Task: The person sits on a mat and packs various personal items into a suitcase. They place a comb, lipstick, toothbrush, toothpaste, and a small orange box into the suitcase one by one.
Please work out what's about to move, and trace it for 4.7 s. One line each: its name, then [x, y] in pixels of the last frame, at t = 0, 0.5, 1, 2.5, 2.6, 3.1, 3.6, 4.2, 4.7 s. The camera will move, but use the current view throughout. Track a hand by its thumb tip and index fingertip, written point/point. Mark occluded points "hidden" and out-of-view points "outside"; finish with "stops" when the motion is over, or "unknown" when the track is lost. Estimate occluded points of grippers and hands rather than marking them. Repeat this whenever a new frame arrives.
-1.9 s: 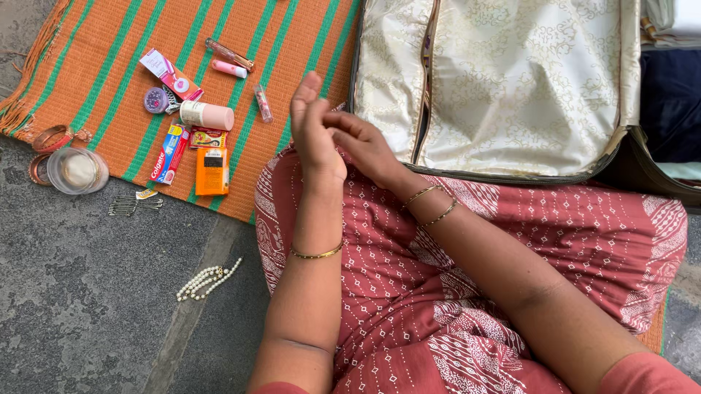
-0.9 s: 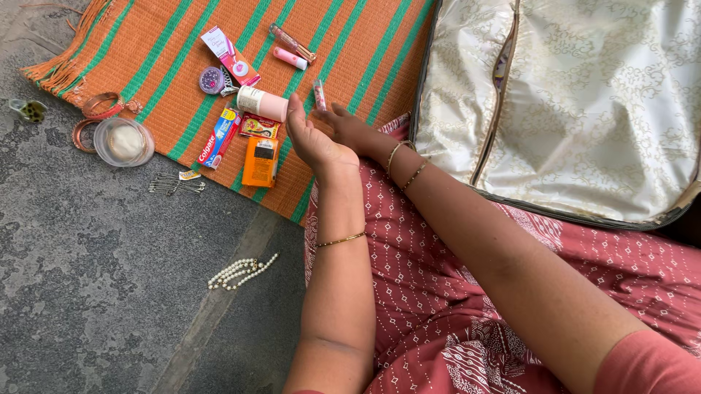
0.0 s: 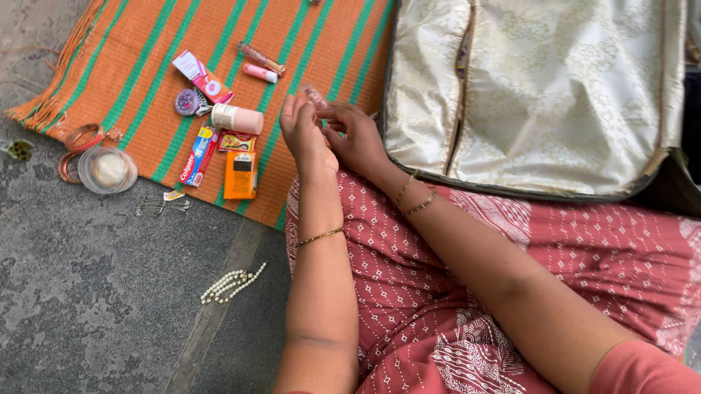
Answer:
pink patterned lipstick: [315, 100] [428, 118] [473, 134] [471, 145] [470, 145] [468, 141] [479, 148] [475, 139] [468, 139]
clear lipstick cap: [311, 94] [419, 109] [447, 126] [452, 150] [452, 150] [449, 147] [452, 151] [429, 129] [426, 122]
left hand: [308, 102]/[291, 90] [428, 120]/[421, 104] [456, 127]/[448, 113] [483, 151]/[476, 138] [482, 149]/[477, 137] [480, 146]/[472, 136] [486, 153]/[479, 141] [438, 127]/[431, 100] [434, 118]/[424, 96]
right hand: [325, 129]/[320, 114] [435, 145]/[441, 139] [490, 149]/[494, 133] [505, 140]/[476, 174] [501, 141]/[473, 171] [491, 153]/[476, 151] [483, 163]/[494, 146] [484, 156]/[489, 142] [482, 156]/[485, 140]

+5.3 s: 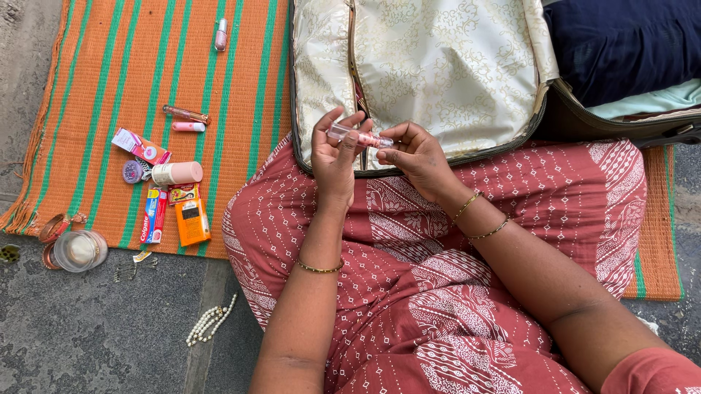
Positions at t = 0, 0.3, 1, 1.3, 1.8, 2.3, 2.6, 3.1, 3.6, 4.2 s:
pink patterned lipstick: [370, 140] [365, 139] [366, 138] [366, 138] [381, 126] [389, 131] [365, 137] [360, 129] hidden hidden
clear lipstick cap: [344, 134] [348, 136] [350, 133] [352, 131] [367, 127] [379, 130] [365, 127] [360, 123] hidden hidden
left hand: [353, 132]/[340, 110] [355, 132]/[350, 115] [356, 130]/[352, 108] [368, 135]/[342, 100] [358, 138]/[352, 120] [375, 158]/[349, 132] [353, 148]/[346, 129] [354, 149]/[355, 132] [356, 157]/[358, 132] [357, 151]/[358, 134]
right hand: [383, 150]/[385, 135] [387, 147]/[380, 132] [386, 147]/[380, 132] [382, 152]/[377, 136] [401, 131]/[400, 117] [400, 141]/[395, 128] [390, 160]/[381, 149] [375, 164]/[363, 143] [367, 164]/[357, 151] [368, 160]/[360, 149]

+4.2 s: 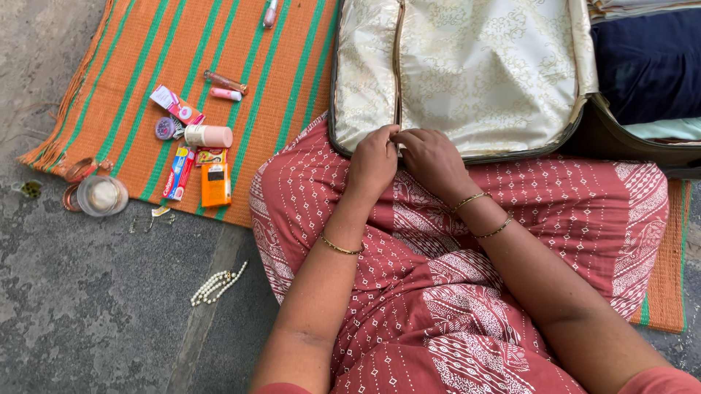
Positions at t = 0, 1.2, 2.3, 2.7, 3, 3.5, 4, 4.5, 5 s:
small orange soap box: [216, 185] [216, 185] [223, 185] [247, 164] [244, 168] [239, 174] [326, 142] [420, 135] [422, 148]
left hand: [391, 143]/[395, 126] [312, 167]/[308, 150] [236, 187]/[206, 185] [226, 177]/[209, 160] [251, 166]/[251, 169] [238, 176]/[222, 170] [298, 169]/[285, 135] [402, 172]/[384, 148] [416, 184]/[395, 149]
right hand: [402, 151]/[396, 140] [327, 220]/[314, 165] [315, 237]/[288, 195] [315, 218]/[302, 169] [320, 217]/[305, 172] [319, 215]/[303, 171] [369, 155]/[367, 111] [448, 113]/[439, 95] [447, 120]/[432, 110]

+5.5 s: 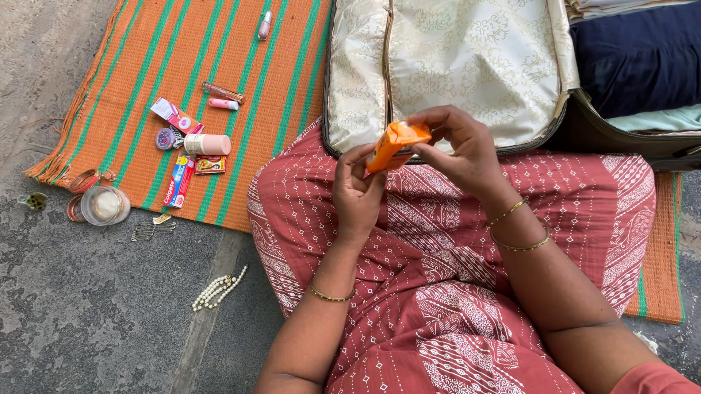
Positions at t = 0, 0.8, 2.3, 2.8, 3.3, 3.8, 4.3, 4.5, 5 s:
right hand: [415, 148]/[416, 121] [401, 166]/[403, 136] [396, 174]/[395, 146] [399, 166]/[402, 141] [419, 148]/[422, 131] [419, 144]/[416, 113] [416, 149]/[418, 125] stops

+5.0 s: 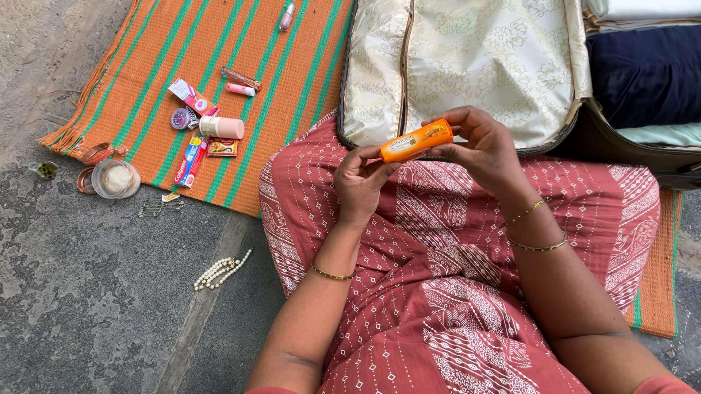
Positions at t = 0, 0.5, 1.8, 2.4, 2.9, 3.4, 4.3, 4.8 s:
small orange soap box: [416, 141] [414, 140] [462, 100] [456, 104] [432, 113] [416, 121] [411, 125] [408, 122]
left hand: [396, 163]/[385, 149] [394, 163]/[383, 142] [429, 161]/[408, 144] [442, 161]/[415, 140] [433, 165]/[433, 151] [407, 156]/[415, 149] [402, 149]/[405, 125] [400, 147]/[400, 121]
right hand: [436, 150]/[438, 125] [435, 148]/[431, 119] [479, 111]/[489, 87] [469, 117]/[480, 92] [441, 122]/[451, 98] [417, 132]/[426, 116] [430, 130]/[423, 115] [424, 128]/[428, 108]

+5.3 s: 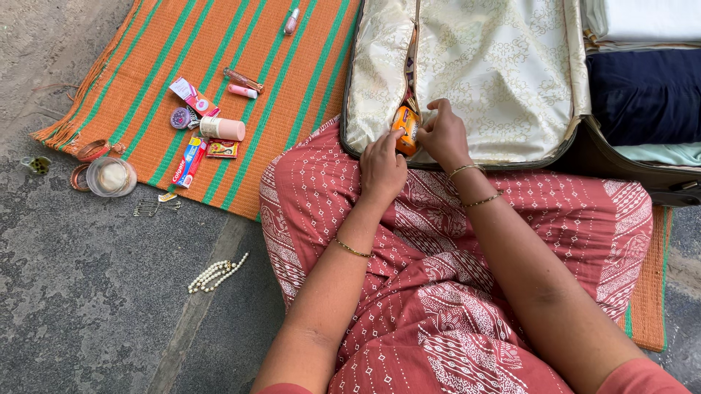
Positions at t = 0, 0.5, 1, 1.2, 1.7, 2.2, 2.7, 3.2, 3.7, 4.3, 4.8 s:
left hand: [398, 154]/[398, 129] [406, 157]/[399, 134] [410, 167]/[412, 147] [411, 168]/[412, 144] [412, 169]/[413, 145] [414, 164]/[412, 149] [407, 157]/[402, 133] [359, 132]/[350, 111] [264, 151]/[250, 137] [244, 175]/[232, 169] [208, 183]/[196, 169]
right hand: [420, 129]/[430, 106] [418, 117]/[429, 96] [401, 133]/[405, 133] [398, 138]/[403, 135] [394, 133]/[424, 133] [398, 134]/[427, 131] [415, 130]/[424, 121] [349, 126]/[345, 109] [257, 161]/[244, 137] [240, 183]/[222, 161] [246, 190]/[236, 180]

